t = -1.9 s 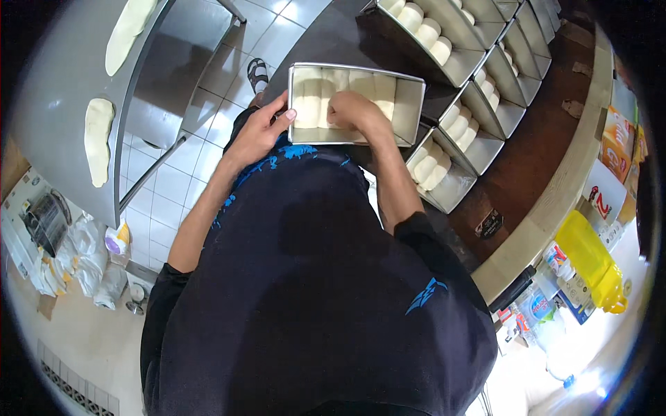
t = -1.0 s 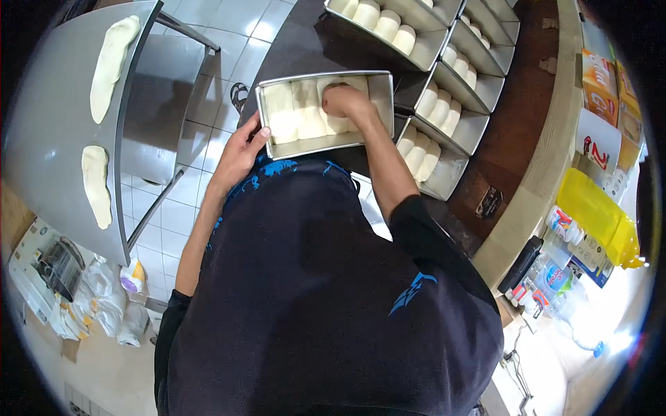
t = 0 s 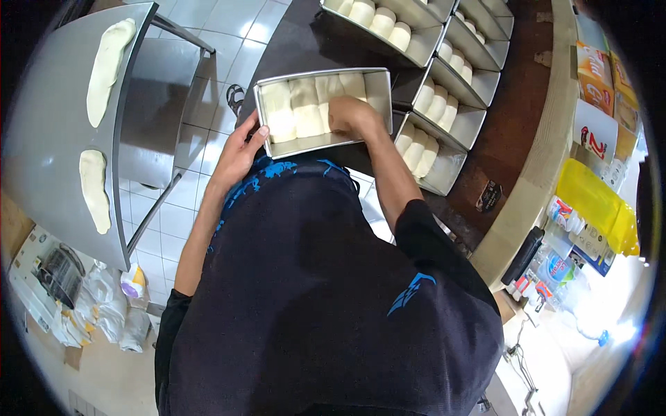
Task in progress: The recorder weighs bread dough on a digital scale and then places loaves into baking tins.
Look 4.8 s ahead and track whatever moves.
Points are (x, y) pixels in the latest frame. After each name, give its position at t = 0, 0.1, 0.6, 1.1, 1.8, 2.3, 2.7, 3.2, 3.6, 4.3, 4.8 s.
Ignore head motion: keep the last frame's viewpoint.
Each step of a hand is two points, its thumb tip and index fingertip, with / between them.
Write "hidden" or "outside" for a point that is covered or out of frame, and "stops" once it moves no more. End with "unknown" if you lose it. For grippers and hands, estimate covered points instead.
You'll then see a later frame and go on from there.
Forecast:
left hand: (266, 132)/(264, 112) (265, 130)/(263, 111) (265, 131)/(264, 109) (295, 73)/(298, 52) (272, 143)/(272, 127) (220, 220)/(220, 225) (235, 152)/(234, 150) (288, 115)/(282, 92) (291, 116)/(285, 93) (288, 112)/(279, 93) unknown
right hand: (333, 112)/(333, 117) (332, 108)/(333, 110) (311, 105)/(312, 104) (325, 102)/(325, 103) (303, 81)/(307, 82) (314, 81)/(316, 82) (318, 83)/(319, 83) (315, 95)/(316, 95) (307, 91)/(307, 91) (314, 88)/(316, 88) (314, 97)/(316, 97)

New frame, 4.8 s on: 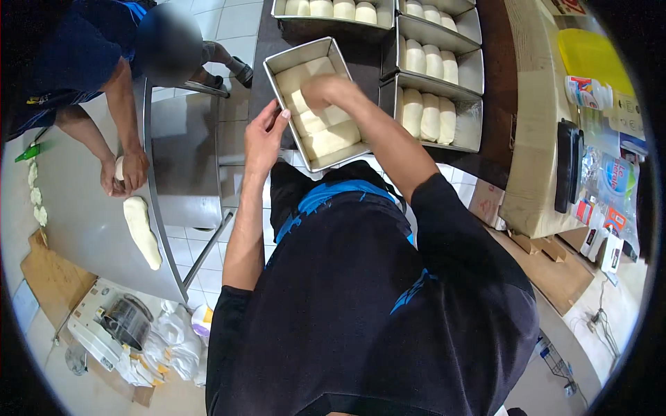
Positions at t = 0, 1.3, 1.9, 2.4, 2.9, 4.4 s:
rectangular metal loaf tin with dough: hidden hidden (318, 105) (318, 104) (315, 105) (311, 131)
right hand: (316, 101)/(319, 101) (330, 134)/(333, 135) (317, 143)/(319, 140) (323, 151)/(325, 149) (339, 139)/(341, 138) (317, 120)/(317, 120)

